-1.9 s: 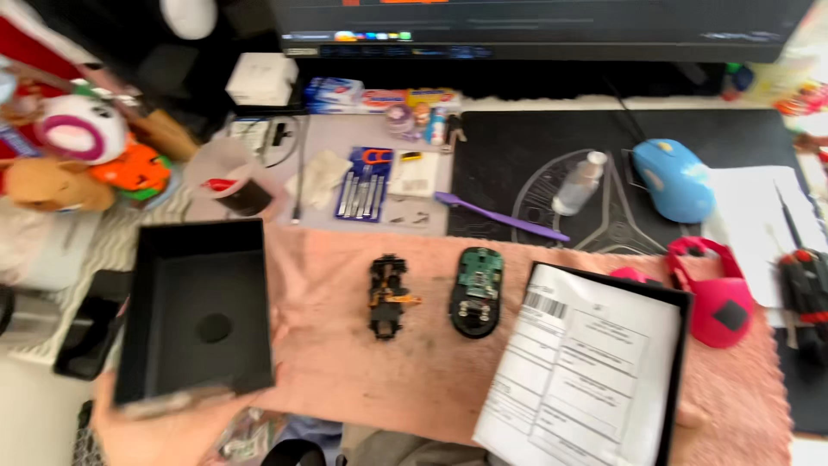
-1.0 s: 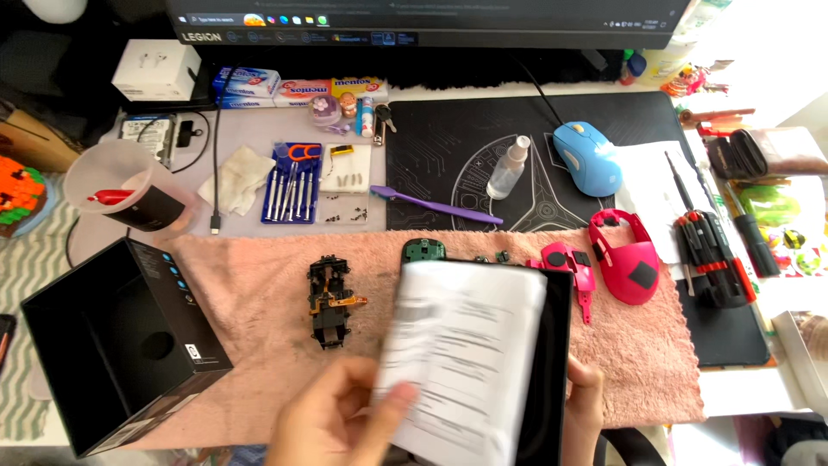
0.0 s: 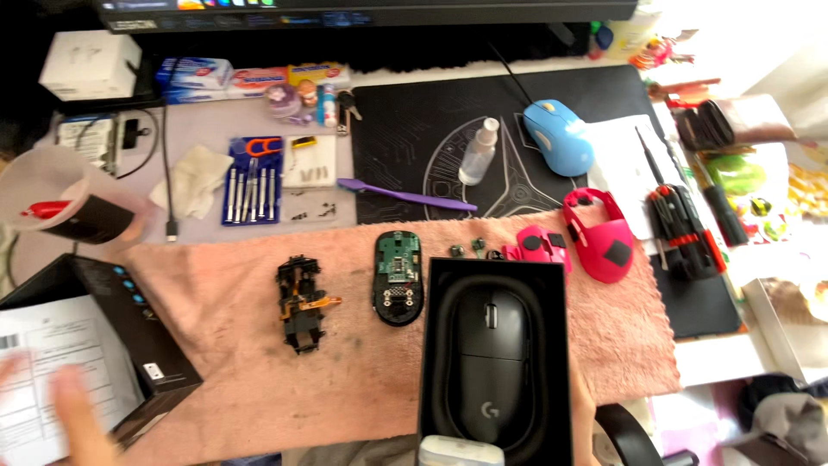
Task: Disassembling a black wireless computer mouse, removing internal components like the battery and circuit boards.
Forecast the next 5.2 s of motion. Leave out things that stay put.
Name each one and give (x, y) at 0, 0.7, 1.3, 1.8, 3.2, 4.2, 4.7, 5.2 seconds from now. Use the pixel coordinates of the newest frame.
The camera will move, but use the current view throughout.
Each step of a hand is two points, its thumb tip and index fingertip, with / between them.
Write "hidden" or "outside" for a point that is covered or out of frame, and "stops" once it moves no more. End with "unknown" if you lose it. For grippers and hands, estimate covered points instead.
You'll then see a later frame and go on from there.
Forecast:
black box base with moulded tray: (495, 365) (464, 364) (488, 375) stops
black wireless mouse: (492, 362) (468, 344) (496, 346) (436, 347) (473, 374) (477, 377) (496, 380) (495, 381)
left hand: (65, 363)/(19, 354) (488, 371)/(449, 289) (519, 368)/(484, 300) (403, 327)/(440, 285) (495, 410)/(482, 305) (498, 423)/(474, 326) (515, 431)/(496, 334) (515, 438)/(486, 329)
right hand: (546, 440)/(512, 402) (537, 344)/(485, 334) (572, 345)/(548, 316) (579, 326)/(567, 311) outside/(499, 310) (496, 448)/(507, 334) (514, 447)/(530, 345) (514, 450)/(532, 343)

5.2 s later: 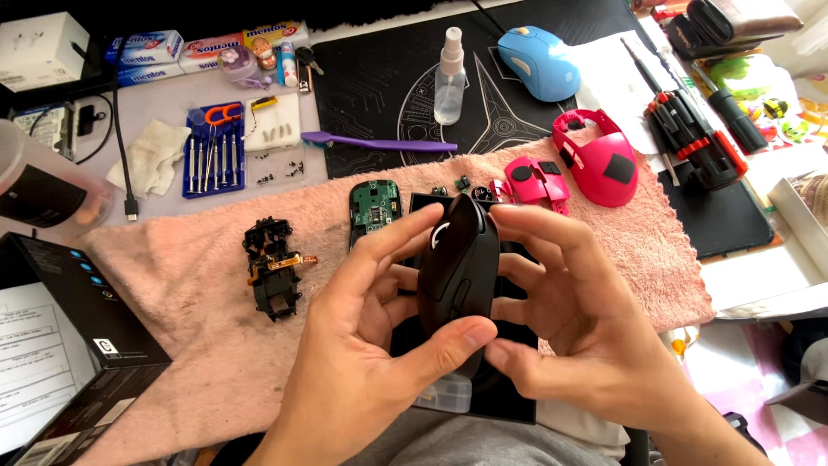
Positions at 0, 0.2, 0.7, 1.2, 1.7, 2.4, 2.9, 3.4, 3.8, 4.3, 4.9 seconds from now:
black wireless mouse: (459, 276) (469, 279) (449, 294) (470, 287) (462, 277) (438, 284) (471, 263) (383, 230) (353, 251) (335, 253) (331, 275)
small silver precision screwdriver: (577, 255) (577, 255) (577, 255) (577, 255) (577, 255) (577, 255) (577, 255) (577, 255) (561, 260) (523, 279) (441, 319)
left hand: (484, 329)/(440, 212) (499, 336)/(455, 212) (467, 331)/(446, 267) (482, 358)/(454, 242) (446, 307)/(373, 254) (414, 323)/(370, 253) (418, 328)/(351, 205) (324, 251)/(317, 250) (304, 248)/(387, 244) (339, 262)/(341, 240) (359, 306)/(324, 235)
right hand: (488, 349)/(496, 218) (500, 337)/(494, 203) (490, 342)/(482, 223) (534, 283)/(519, 224) (513, 299)/(507, 260) (478, 336)/(462, 246) (483, 327)/(487, 206) (568, 229)/(560, 228) (564, 266)/(568, 269) (548, 278)/(529, 248) (461, 320)/(432, 304)

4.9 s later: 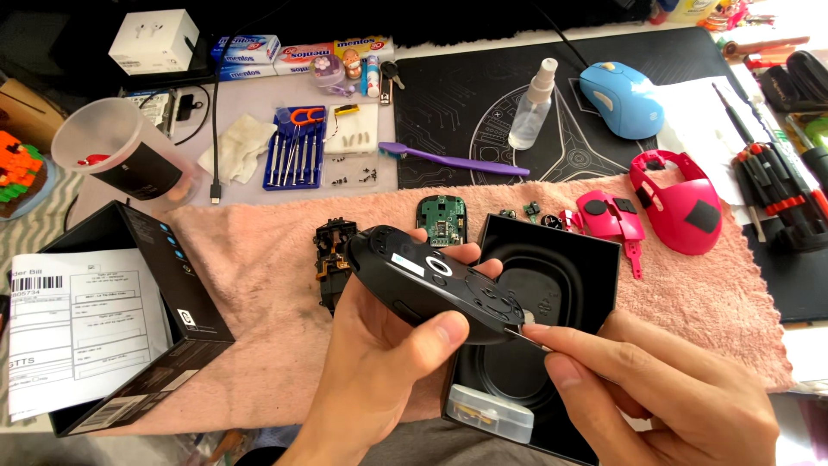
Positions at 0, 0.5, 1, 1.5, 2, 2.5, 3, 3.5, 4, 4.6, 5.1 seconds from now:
black wireless mouse: (433, 285) (433, 288) (435, 287) (435, 295) (435, 295) (433, 303) (411, 321) (408, 307) (414, 304) (423, 308) (441, 322)
small silver precision screwdriver: (537, 344) (524, 347) (518, 339) (515, 329) (515, 331) (514, 359) (507, 371) (521, 356) (571, 318) (545, 318) (548, 318)
left hand: (459, 319)/(429, 245) (462, 333)/(427, 246) (473, 337)/(425, 248) (473, 331)/(416, 258) (472, 329)/(416, 262) (478, 351)/(423, 252) (450, 363)/(402, 278) (451, 347)/(398, 268) (438, 343)/(405, 263) (452, 347)/(414, 269) (468, 360)/(443, 285)
right hand: (559, 349)/(530, 328) (544, 354)/(519, 326) (551, 347)/(534, 327) (537, 342)/(526, 327) (533, 341)/(526, 334) (540, 355)/(519, 349) (522, 353)/(514, 347) (535, 340)/(523, 346) (587, 310)/(574, 310) (561, 312)/(553, 309) (564, 319)/(559, 316)

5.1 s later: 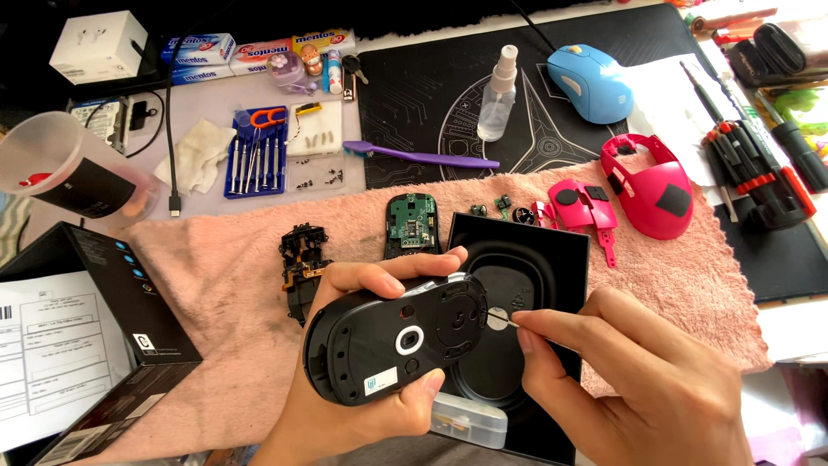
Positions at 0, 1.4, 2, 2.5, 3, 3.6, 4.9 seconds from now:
black box base with moulded tray: (511, 324) (511, 324) (511, 324) (504, 313) (204, 323) outside outside
black wireless mouse: (397, 338) (369, 346) (358, 325) outside outside outside outside
small silver precision screwdriver: (512, 324) (476, 325) hidden hidden hidden hidden hidden
left hand: (431, 374)/(395, 300) (424, 393)/(371, 284) (386, 388)/(384, 268) outside/(74, 447) outside outside outside
right hand: (528, 323)/(523, 322) (493, 340)/(496, 330) (552, 359)/(534, 345) (601, 338)/(579, 367) (276, 284)/(312, 290) outside outside

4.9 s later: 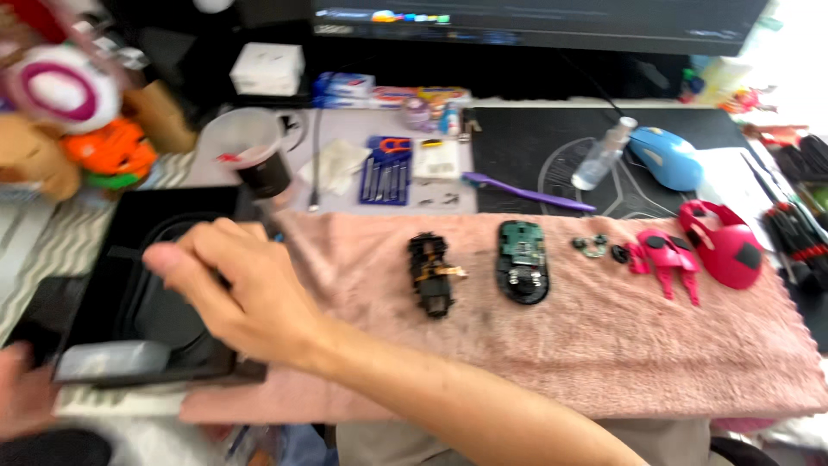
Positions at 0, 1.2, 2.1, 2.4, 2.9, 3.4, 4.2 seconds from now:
black wireless mouse: (52, 450) (513, 192) (532, 187) (537, 188) (539, 187) stops
small silver precision screwdriver: hidden (559, 234) (595, 234) (591, 236) (572, 237) (578, 234) (584, 233)
left hand: outside/(50, 394) (488, 162)/(523, 168) (573, 218)/(527, 158) (581, 227)/(536, 162) (580, 222)/(535, 164) (579, 224)/(537, 157) (582, 221)/(535, 149)
right hand: (161, 259)/(189, 283) (566, 234)/(565, 233) (579, 235)/(580, 240) (578, 237)/(584, 242) (573, 241)/(583, 242) (578, 240)/(589, 236) (581, 235)/(592, 237)

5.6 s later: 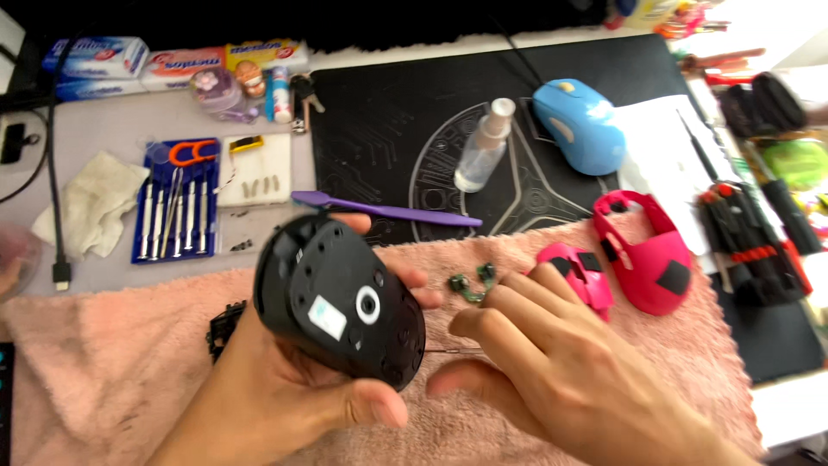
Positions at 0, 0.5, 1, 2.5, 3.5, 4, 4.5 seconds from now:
black wireless mouse: (340, 304) (440, 373) (451, 374) (466, 453) outside outside outside
small silver precision screwdriver: (466, 351) (503, 410) (518, 410) (612, 421) (561, 397) (539, 400) (523, 397)
left hand: (400, 412)/(372, 234) outside/(449, 303) outside/(455, 311) (430, 422)/(489, 370) (480, 462)/(461, 358) (467, 454)/(444, 344) (483, 451)/(445, 331)
right hand: (440, 372)/(471, 360) (504, 418)/(511, 422) (523, 411)/(523, 418) (603, 418)/(574, 407) (537, 402)/(523, 395) (544, 380)/(552, 380) (521, 389)/(519, 381)

